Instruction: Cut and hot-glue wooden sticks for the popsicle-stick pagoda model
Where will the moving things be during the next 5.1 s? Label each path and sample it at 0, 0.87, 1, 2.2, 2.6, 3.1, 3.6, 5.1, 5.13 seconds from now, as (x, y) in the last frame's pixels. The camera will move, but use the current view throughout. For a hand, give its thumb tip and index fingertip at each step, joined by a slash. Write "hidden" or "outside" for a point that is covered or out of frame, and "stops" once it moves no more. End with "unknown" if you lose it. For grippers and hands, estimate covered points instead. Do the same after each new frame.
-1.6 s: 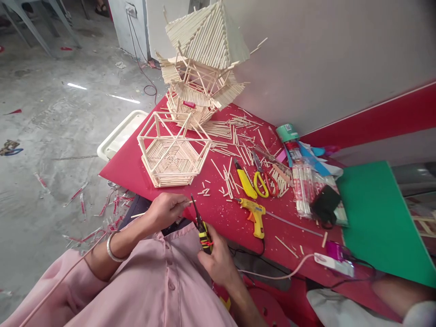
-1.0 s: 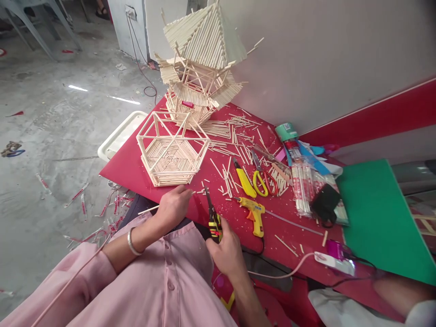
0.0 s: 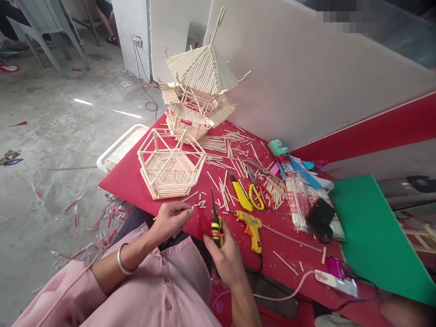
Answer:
black and yellow cutting pliers: (217, 224) (205, 187) stops
short wooden stick piece: hidden (157, 202) (160, 204) (181, 216) (181, 212) (168, 216) (170, 213) (175, 211) (177, 211)
left hand: (195, 208)/(191, 217) (160, 202)/(161, 207) (163, 204)/(162, 209) (185, 219)/(181, 213) (183, 218)/(179, 215) (172, 214)/(169, 213) (173, 212)/(168, 217) (175, 213)/(173, 213) (175, 214)/(172, 213)
right hand: (207, 234)/(211, 217) (202, 193)/(209, 184) (202, 205)/(202, 199) (184, 215)/(182, 221) (185, 212)/(180, 213) (173, 220)/(167, 214) (175, 216)/(170, 215) (182, 214)/(179, 214) (184, 213)/(181, 213)

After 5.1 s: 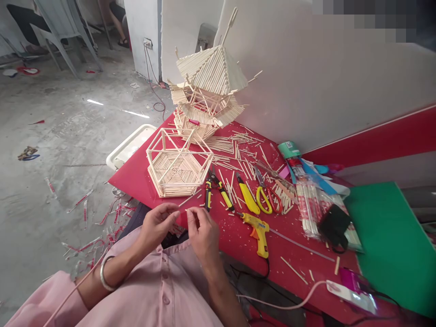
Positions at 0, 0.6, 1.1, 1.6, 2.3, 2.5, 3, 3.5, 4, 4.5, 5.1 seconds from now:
left hand: (181, 212)/(178, 211) (174, 207)/(173, 214) (174, 204)/(173, 208) (164, 205)/(165, 208) (163, 200)/(163, 202) (163, 196)/(158, 201) (162, 197)/(160, 200) (181, 206)/(176, 216) (183, 207)/(178, 215) (186, 202)/(183, 204) (189, 203)/(186, 206)
right hand: (190, 212)/(186, 212) (192, 208)/(189, 207) (203, 206)/(201, 202) (200, 209)/(198, 207) (208, 209)/(205, 205) (205, 206)/(202, 203) (204, 196)/(200, 202) (183, 209)/(177, 210) (185, 208)/(180, 203) (203, 207)/(199, 202) (214, 204)/(211, 199)

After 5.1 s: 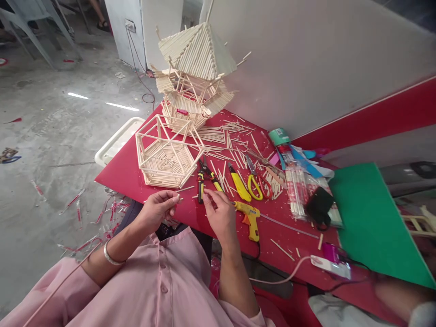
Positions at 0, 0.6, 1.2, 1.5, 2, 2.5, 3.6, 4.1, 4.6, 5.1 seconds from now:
yellow-handled scissors: (253, 182) (253, 179) (254, 207) (205, 224) (200, 233) (196, 237) (264, 181) (259, 180) stops
yellow hot glue gun: (250, 217) (250, 217) (250, 217) (250, 217) (250, 217) (250, 217) (250, 217) (250, 215) (250, 214) (265, 219)
short wooden stick piece: (179, 197) (180, 197) (183, 199) (184, 203) (178, 208) (175, 211) (180, 202) (180, 198) (181, 197) (176, 191)
left hand: (180, 197)/(177, 200) (183, 198)/(180, 201) (184, 199)/(182, 201) (187, 204)/(185, 207) (184, 210)/(179, 215) (179, 216)/(176, 218) (178, 202)/(176, 203) (181, 196)/(178, 198) (182, 194)/(177, 197) (175, 190)/(175, 191)
right hand: (206, 195)/(203, 190) (255, 182)/(259, 179) (243, 200)/(260, 180) (201, 225)/(201, 203) (193, 232)/(192, 210) (189, 237)/(188, 216) (262, 180)/(270, 173) (221, 191)/(222, 182) (248, 226)/(257, 219) (248, 223)/(257, 223)

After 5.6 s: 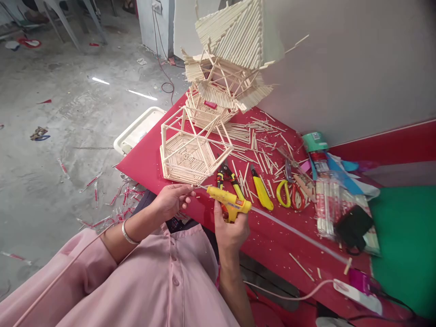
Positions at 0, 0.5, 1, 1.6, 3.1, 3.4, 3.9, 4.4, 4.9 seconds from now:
yellow hot glue gun: (232, 203) (219, 199) (219, 198) (220, 198) (255, 226) stops
right hand: (217, 202)/(228, 209) (214, 200)/(220, 209) (216, 200)/(219, 209) (217, 201)/(219, 208) (246, 227)/(246, 240) (261, 232)/(264, 234) (196, 195)/(196, 188) (195, 191)/(195, 185) (195, 189)/(195, 185)

